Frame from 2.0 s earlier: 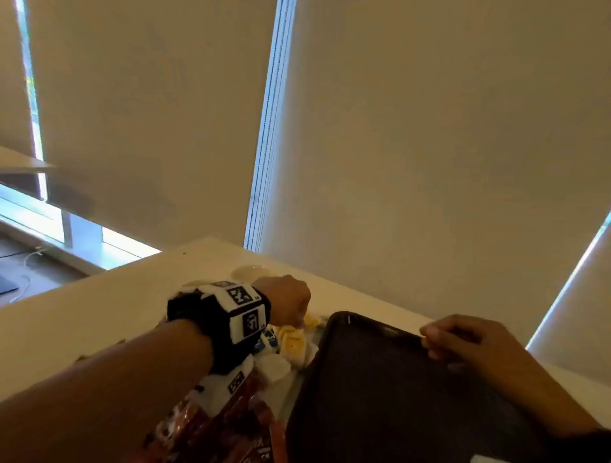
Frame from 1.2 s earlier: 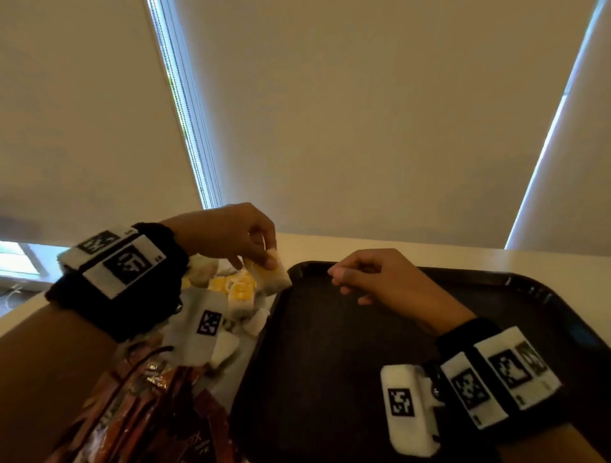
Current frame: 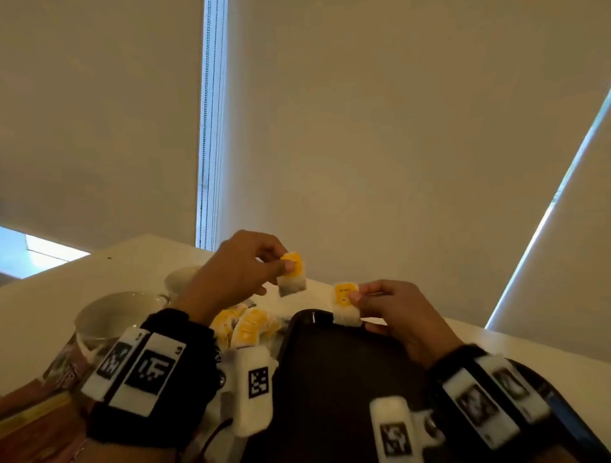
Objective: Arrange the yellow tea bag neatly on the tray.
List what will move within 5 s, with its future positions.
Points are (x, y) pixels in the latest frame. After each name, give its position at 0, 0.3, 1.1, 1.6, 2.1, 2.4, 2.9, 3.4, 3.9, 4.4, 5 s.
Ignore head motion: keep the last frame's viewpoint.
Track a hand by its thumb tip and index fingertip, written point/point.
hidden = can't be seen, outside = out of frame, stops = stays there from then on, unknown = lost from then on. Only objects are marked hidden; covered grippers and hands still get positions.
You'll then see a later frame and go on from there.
yellow-tagged tea bag: (347, 304) (318, 320) (305, 323) (305, 323) hidden hidden hidden hidden hidden hidden hidden
yellow-tagged tea bag: (291, 273) (265, 274) (259, 281) (293, 296) (307, 325) stops
small stack of yellow-tagged tea bags: hidden hidden hidden hidden hidden hidden hidden hidden (242, 304) (217, 268) (247, 289)
left hand: (295, 260)/(293, 261) (268, 260)/(266, 262) (269, 270)/(265, 269) (278, 274)/(275, 256) (263, 265)/(259, 246) (266, 266)/(262, 246) (260, 269)/(258, 249) (233, 273)/(231, 251) (250, 307)/(247, 290) (222, 256)/(216, 258) (257, 286)/(249, 285)
right hand: (347, 294)/(351, 293) (322, 314)/(327, 310) (298, 290)/(307, 285) (301, 296)/(301, 289) (318, 327)/(316, 320) (315, 326)/(312, 322) (308, 320)/(313, 314) (238, 345)/(253, 319) (237, 307)/(242, 298) (259, 306)/(277, 295) (252, 280)/(256, 277)

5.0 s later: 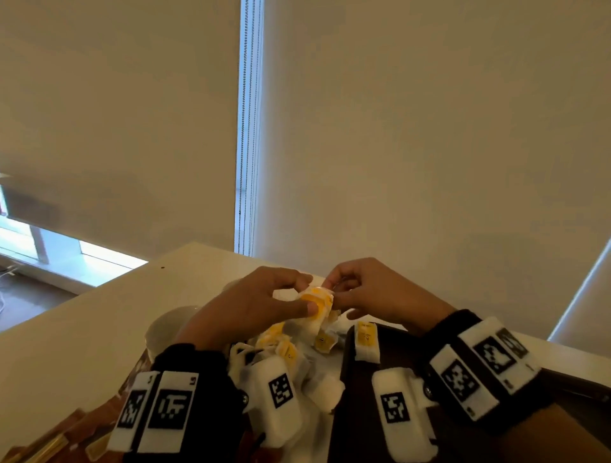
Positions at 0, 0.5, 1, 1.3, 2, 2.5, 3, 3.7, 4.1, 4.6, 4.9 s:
small stack of yellow-tagged tea bags: (313, 308) (414, 308) (433, 311) (433, 311) (400, 293) (360, 269) (359, 270) (351, 275) (361, 283) (381, 297) (380, 292)
yellow-tagged tea bag: hidden hidden hidden hidden (453, 309) (432, 349) (384, 359) (367, 358) stops
left hand: (326, 306)/(315, 304) (418, 302)/(411, 285) (446, 301)/(432, 300) (438, 283)/(447, 300) (400, 274)/(412, 282) (357, 249)/(373, 251) (357, 251)/(375, 255) (348, 257)/(367, 259) (360, 266)/(376, 269) (391, 288)/(391, 281) (386, 281)/(396, 282)
right hand: (317, 298)/(320, 295) (438, 310)/(441, 301) (447, 312)/(451, 301) (445, 311)/(448, 301) (458, 307)/(448, 294) (432, 341)/(434, 332) (391, 359)/(391, 348) (376, 357)/(376, 349) (371, 348)/(377, 343) (393, 308)/(397, 304) (405, 306)/(406, 294)

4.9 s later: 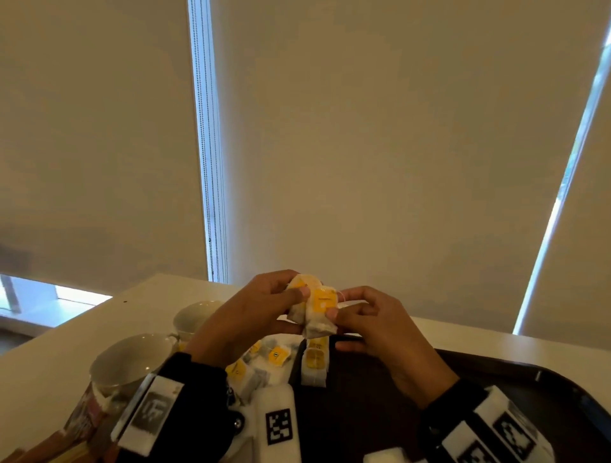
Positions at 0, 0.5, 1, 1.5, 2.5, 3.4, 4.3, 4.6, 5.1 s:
small stack of yellow-tagged tea bags: (305, 299) (297, 292) (293, 291) (278, 289) (291, 304) (269, 287) (281, 295) (279, 294) (267, 290)
yellow-tagged tea bag: (322, 309) (314, 309) (312, 307) (326, 316) (330, 309) (309, 378) (308, 381) (308, 381) hidden
yellow-tagged tea bag: hidden hidden hidden hidden hidden hidden (297, 320) (303, 332) (303, 387)
left hand: (309, 289)/(321, 289) (302, 288)/(311, 285) (307, 287)/(309, 283) (291, 283)/(291, 279) (306, 312)/(308, 294) (282, 289)/(278, 274) (299, 308)/(296, 286) (294, 304)/(291, 287) (276, 294)/(277, 281)
right hand: (326, 309)/(329, 299) (323, 299)/(323, 292) (322, 296)/(323, 294) (335, 304)/(329, 301) (342, 302)/(339, 301) (323, 373)/(325, 375) (304, 301)/(303, 296) (313, 318)/(314, 313) (313, 381)/(315, 373)

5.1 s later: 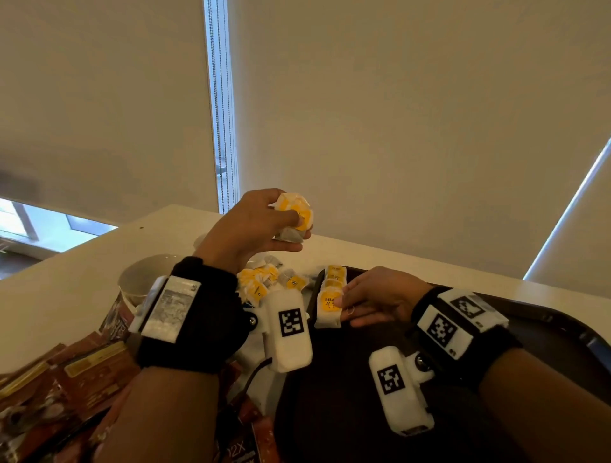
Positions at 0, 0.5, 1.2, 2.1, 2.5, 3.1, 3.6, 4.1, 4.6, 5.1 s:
small stack of yellow-tagged tea bags: (293, 216) (297, 218) (316, 229) (308, 228) (314, 237) (335, 274) (325, 331) stops
yellow-tagged tea bag: hidden hidden (329, 238) (328, 320) (327, 320) (328, 323) hidden hidden hidden hidden
left hand: (303, 220)/(303, 208) (306, 221)/(306, 209) (323, 217)/(329, 225) (308, 216)/(311, 214) (313, 229)/(311, 223) (322, 222)/(324, 223) (308, 210)/(309, 212) (306, 211)/(304, 212) (284, 210)/(284, 208) unknown
right hand: (335, 306)/(336, 300) (328, 311)/(338, 305) (336, 228)/(339, 222) (329, 310)/(331, 309) (326, 303)/(334, 299) (341, 267)/(343, 270) (333, 328)/(335, 324) (323, 337)/(333, 325) (315, 316)/(332, 312) unknown

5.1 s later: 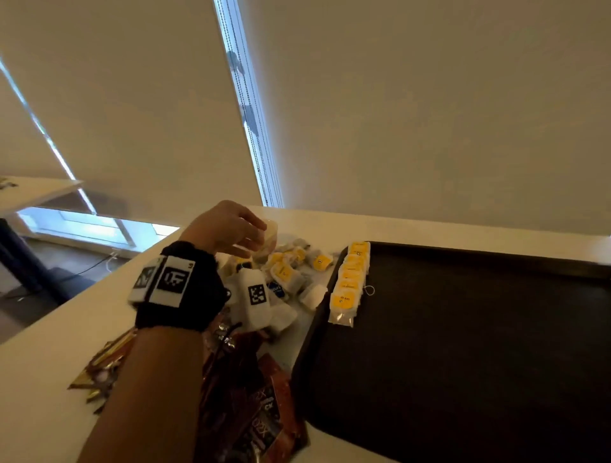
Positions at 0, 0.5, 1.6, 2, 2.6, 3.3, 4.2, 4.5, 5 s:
bunch of yellow-tagged tea bags: (284, 274) hidden (336, 235) (367, 246) (359, 228) (311, 206) (286, 197) stops
yellow-tagged tea bag: hidden hidden hidden hidden (368, 290) (395, 282) (344, 312) (335, 318) (345, 316)

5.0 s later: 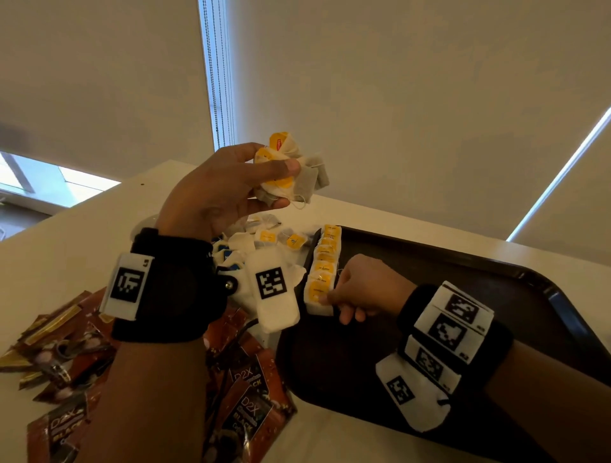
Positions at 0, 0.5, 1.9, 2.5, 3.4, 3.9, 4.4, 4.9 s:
bunch of yellow-tagged tea bags: (289, 170) (283, 176) (286, 178) (307, 209) (324, 213) (311, 206) (300, 202) (302, 204)
yellow-tagged tea bag: hidden (352, 294) (316, 317) (318, 316) (318, 316) (318, 316) (318, 316) hidden
yellow-tagged tea bag: hidden hidden hidden hidden (328, 235) (343, 230) (347, 309) (311, 337)
left hand: (295, 160)/(294, 157) (290, 166)/(290, 164) (295, 167)/(293, 163) (321, 211)/(317, 197) (324, 219)/(332, 213) (313, 213)/(321, 207) (298, 204)/(304, 199) (300, 205)/(306, 199)
right hand: (320, 296)/(331, 301) (356, 294)/(366, 297) (313, 308)/(324, 293) (335, 195)/(338, 191) (330, 229)/(330, 225) (345, 222)/(343, 225) (342, 299)/(342, 293) (317, 333)/(309, 322)

